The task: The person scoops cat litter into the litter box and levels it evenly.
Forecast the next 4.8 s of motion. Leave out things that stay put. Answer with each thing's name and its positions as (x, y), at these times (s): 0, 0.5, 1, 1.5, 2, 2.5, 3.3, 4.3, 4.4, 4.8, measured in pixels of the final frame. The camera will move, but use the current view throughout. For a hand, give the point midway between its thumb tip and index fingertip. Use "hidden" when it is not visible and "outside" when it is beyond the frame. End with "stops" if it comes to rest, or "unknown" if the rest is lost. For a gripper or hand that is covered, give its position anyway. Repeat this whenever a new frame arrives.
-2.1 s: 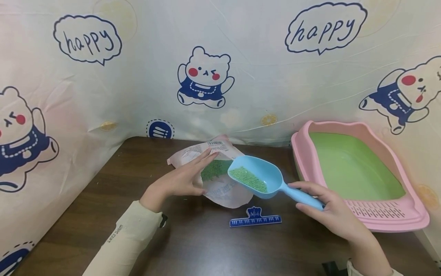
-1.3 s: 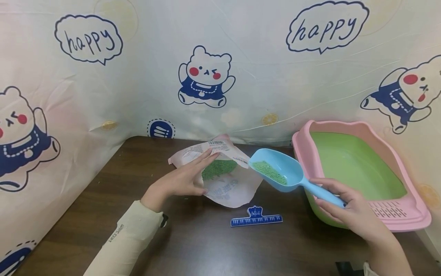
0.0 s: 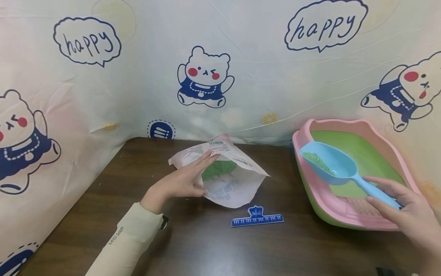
light blue plastic scoop: (342, 168) (358, 166) (363, 165) (361, 166) (361, 167) (361, 169) (357, 166) (362, 163) stops
right hand: (361, 188) (375, 187) (376, 182) (372, 180) (368, 179) (371, 178) (369, 172) stops

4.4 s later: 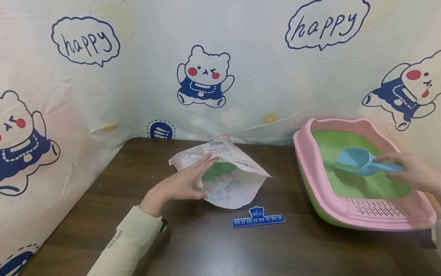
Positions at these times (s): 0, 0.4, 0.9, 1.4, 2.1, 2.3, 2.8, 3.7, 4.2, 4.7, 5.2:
light blue plastic scoop: (364, 163) (365, 164) (366, 164) (365, 164) (358, 159) (357, 157) (358, 155) (324, 160) (312, 168) (297, 176) (282, 185)
right hand: (374, 169) (374, 170) (377, 170) (376, 176) (372, 174) (370, 173) (371, 170) (341, 180) (330, 187) (319, 197) (302, 202)

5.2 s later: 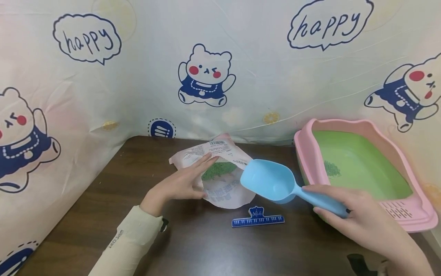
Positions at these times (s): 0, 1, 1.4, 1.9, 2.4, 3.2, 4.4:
light blue plastic scoop: (283, 186) (263, 192) (256, 189) (248, 186) (241, 182) (227, 178) (217, 173)
right hand: (303, 202) (277, 202) (266, 197) (256, 192) (248, 189) (230, 185) (218, 176)

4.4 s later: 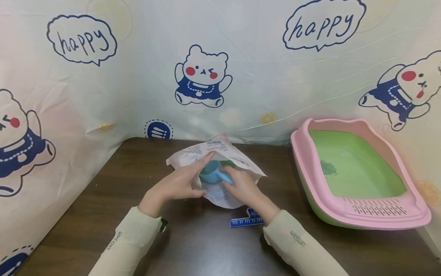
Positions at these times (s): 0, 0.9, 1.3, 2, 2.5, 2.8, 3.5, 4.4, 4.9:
light blue plastic scoop: (214, 173) (219, 176) (222, 179) (227, 178) (233, 178) (237, 178) (243, 179) (248, 183) (252, 182)
right hand: (215, 176) (223, 181) (228, 186) (237, 187) (246, 187) (251, 188) (259, 191) (267, 194) (272, 192)

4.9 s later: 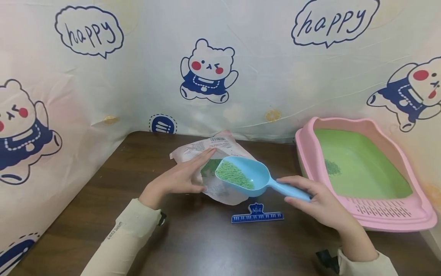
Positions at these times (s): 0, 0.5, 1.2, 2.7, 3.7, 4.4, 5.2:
light blue plastic scoop: (256, 179) (266, 176) (288, 172) (346, 161) (369, 166) (372, 173) (373, 175)
right hand: (276, 190) (288, 189) (311, 190) (367, 180) (386, 184) stops

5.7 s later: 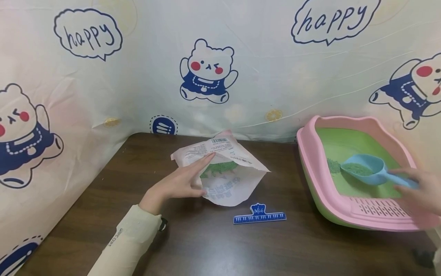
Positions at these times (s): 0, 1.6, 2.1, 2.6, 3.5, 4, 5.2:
light blue plastic scoop: (375, 172) (391, 177) hidden hidden (310, 185) (280, 194) (256, 188)
right hand: (385, 182) (403, 187) unknown

